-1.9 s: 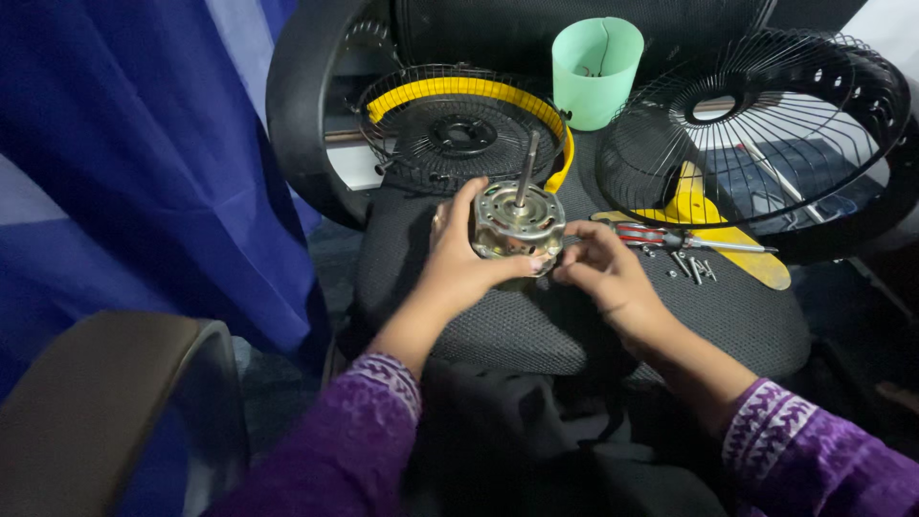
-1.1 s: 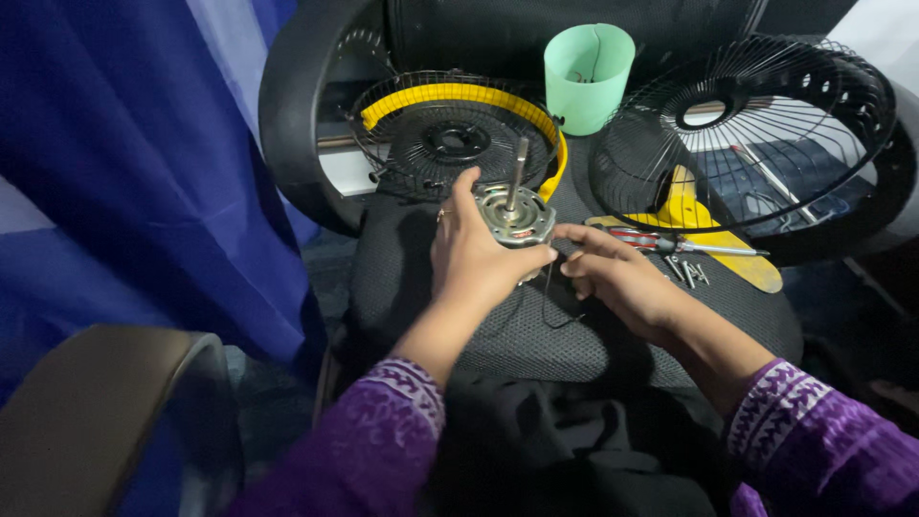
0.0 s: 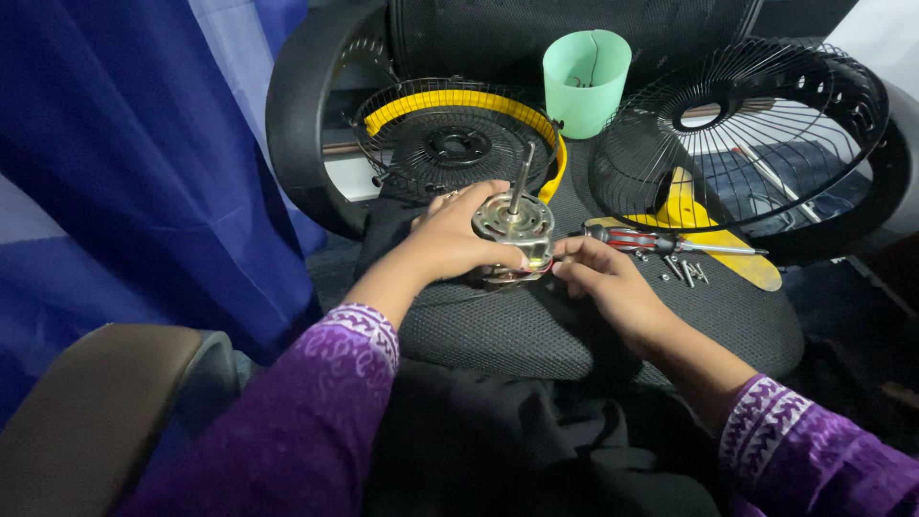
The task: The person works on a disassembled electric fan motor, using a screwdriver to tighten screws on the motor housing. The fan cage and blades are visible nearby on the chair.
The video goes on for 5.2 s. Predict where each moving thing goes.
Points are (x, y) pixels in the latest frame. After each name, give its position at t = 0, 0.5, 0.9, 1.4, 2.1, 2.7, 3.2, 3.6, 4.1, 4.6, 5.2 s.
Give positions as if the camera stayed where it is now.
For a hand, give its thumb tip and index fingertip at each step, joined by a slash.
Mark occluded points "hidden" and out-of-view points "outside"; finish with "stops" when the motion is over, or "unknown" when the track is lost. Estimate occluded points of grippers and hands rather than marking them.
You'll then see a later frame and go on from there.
long silver screw: (686, 273) (686, 273) (686, 273) (686, 273) hidden hidden (673, 259) (546, 248) (528, 258) (528, 266) hidden
left hand: (523, 269)/(504, 185) (542, 245)/(513, 201) (529, 245)/(516, 195) (540, 253)/(511, 215) (538, 250)/(508, 208) (538, 250)/(507, 208) (537, 249)/(507, 210) (528, 227)/(509, 208) (521, 229)/(504, 215) (520, 229)/(504, 213) (540, 235)/(492, 204)
right hand: (560, 271)/(548, 258) (561, 253)/(553, 261) (559, 261)/(547, 269) (559, 268)/(547, 274) (664, 259)/(703, 243) (663, 266)/(695, 245) (674, 257)/(679, 239) (563, 254)/(560, 242) (542, 263)/(540, 250) (534, 274)/(538, 259) (560, 267)/(562, 247)

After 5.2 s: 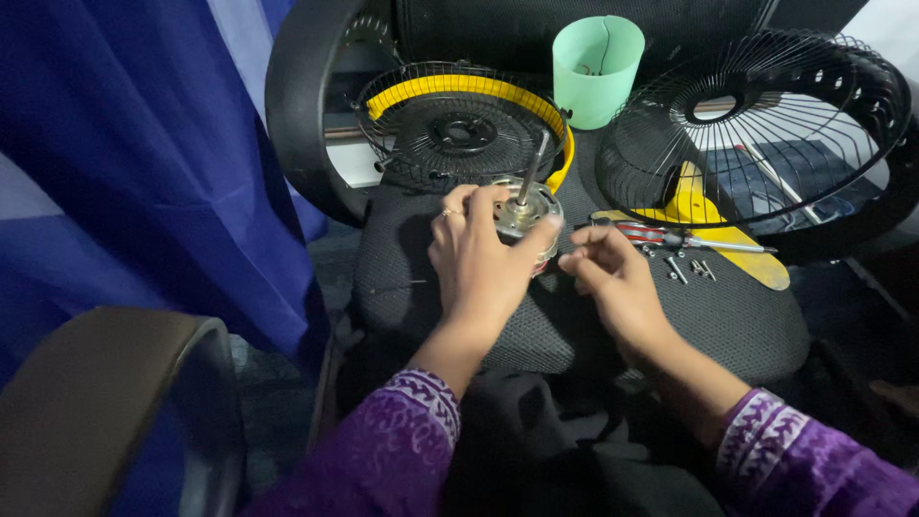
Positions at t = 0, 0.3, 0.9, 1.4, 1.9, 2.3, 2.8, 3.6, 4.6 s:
long silver screw: (676, 269) (676, 269) (676, 269) (676, 269) (675, 262) (674, 257) (556, 242) (548, 234) (540, 253)
left hand: (553, 229)/(504, 196) (539, 248)/(499, 194) (540, 247)/(512, 185) (545, 245)/(516, 186) (534, 249)/(511, 202) (537, 250)/(515, 197) (530, 251)/(509, 197) stops
right hand: (571, 262)/(573, 242) (575, 263)/(570, 251) (571, 267)/(555, 237) (568, 273)/(555, 246) (660, 254)/(668, 245) (678, 265)/(678, 246) (554, 255)/(567, 223) (559, 242)/(556, 238) (549, 257)/(554, 248)

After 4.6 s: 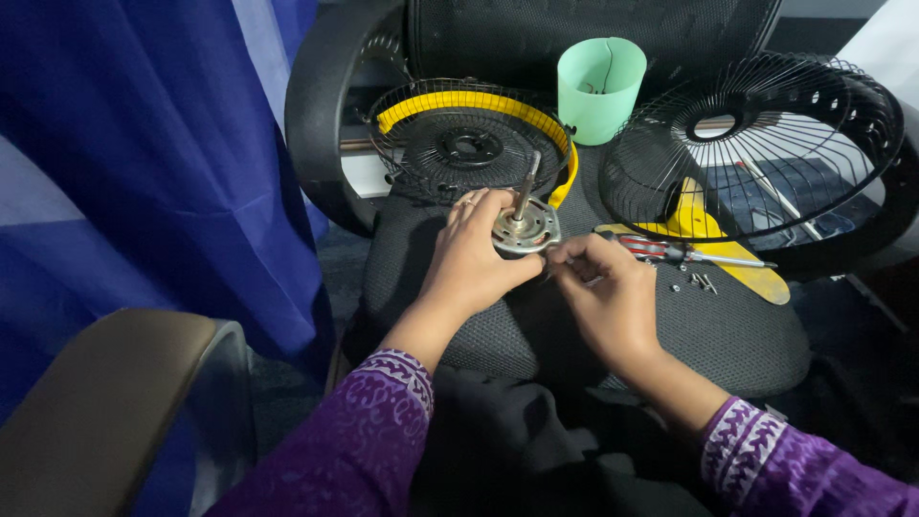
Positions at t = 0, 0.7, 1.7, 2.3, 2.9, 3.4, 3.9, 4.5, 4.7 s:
metal fan motor with shaft: (524, 236) (525, 239) (526, 230) (528, 233) (524, 228) (530, 230) (530, 227) (546, 238) (535, 241)
left hand: (535, 260)/(513, 207) (542, 265)/(517, 205) (546, 242)/(506, 193) (550, 249)/(508, 193) (538, 235)/(504, 199) (543, 239)/(508, 191) (536, 204)/(486, 201) (540, 202)/(531, 216) (511, 207)/(520, 220)
right hand: (556, 265)/(562, 256) (571, 268)/(558, 269) (557, 283)/(553, 266) (549, 276)/(551, 273) (545, 274)/(546, 272) (553, 282)/(543, 268) (580, 253)/(566, 211) (590, 269)/(569, 210) (583, 271)/(561, 209)

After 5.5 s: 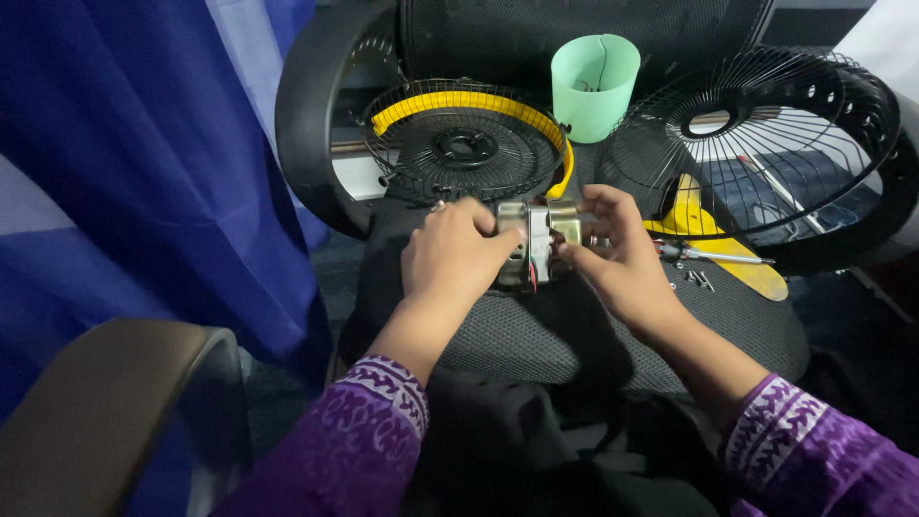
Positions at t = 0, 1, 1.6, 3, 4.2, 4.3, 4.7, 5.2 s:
small silver screw: hidden hidden hidden hidden hidden hidden (615, 222) (580, 221)
left hand: (516, 234)/(488, 231) (527, 240)/(520, 195) (521, 267)/(521, 202) (581, 269)/(517, 208) (579, 288)/(523, 216) (581, 291)/(525, 219) (581, 274)/(519, 218) (589, 288)/(536, 225)
right hand: (566, 250)/(583, 193) (575, 275)/(578, 202) (570, 282)/(579, 206) (598, 263)/(604, 211) (646, 266)/(675, 252) (643, 264)/(674, 251) (616, 227)/(642, 219) (584, 223)/(607, 216)

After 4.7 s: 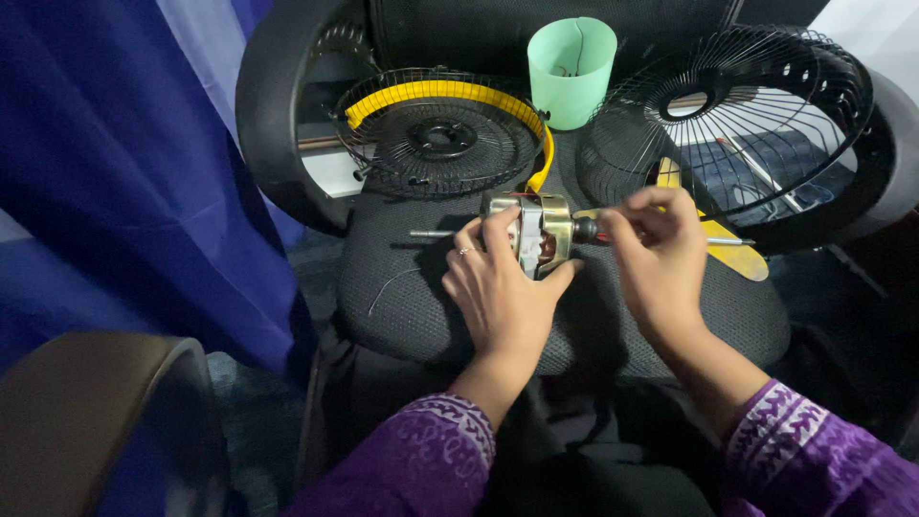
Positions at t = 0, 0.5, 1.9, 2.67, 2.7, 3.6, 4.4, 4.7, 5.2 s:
small silver screw: (606, 213) (570, 213) hidden hidden hidden (559, 232) (570, 223) stops
left hand: (573, 267)/(509, 211) (582, 281)/(527, 218) (573, 279)/(518, 224) stops
right hand: (607, 218)/(633, 209) (575, 215)/(598, 207) (583, 231)/(556, 207) (577, 228)/(556, 208) (577, 228)/(556, 208) (570, 246)/(570, 223) (576, 229)/(577, 236) (575, 233)/(579, 224) (576, 233)/(573, 224)

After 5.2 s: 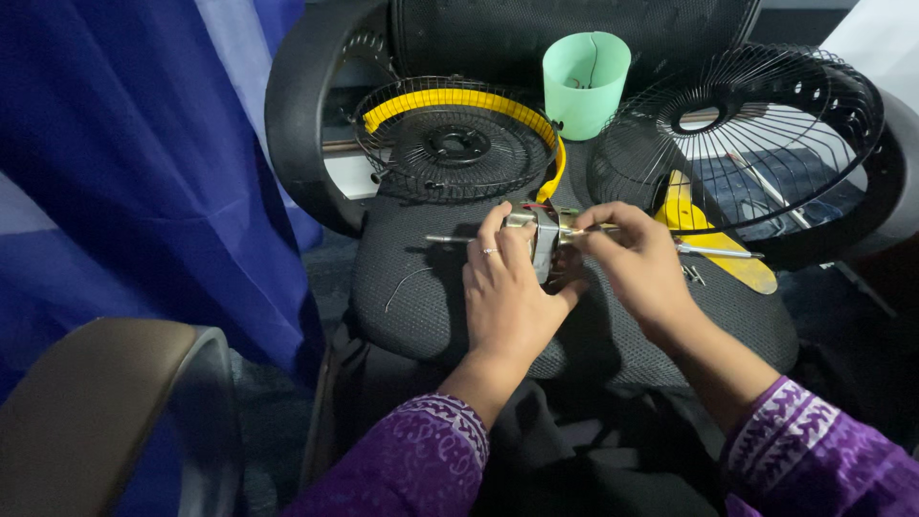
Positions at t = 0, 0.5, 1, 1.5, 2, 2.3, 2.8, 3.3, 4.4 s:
right hand: (582, 239)/(578, 230) (584, 235)/(589, 232) (575, 226)/(588, 230) (569, 217)/(580, 201) (587, 234)/(563, 214) stops

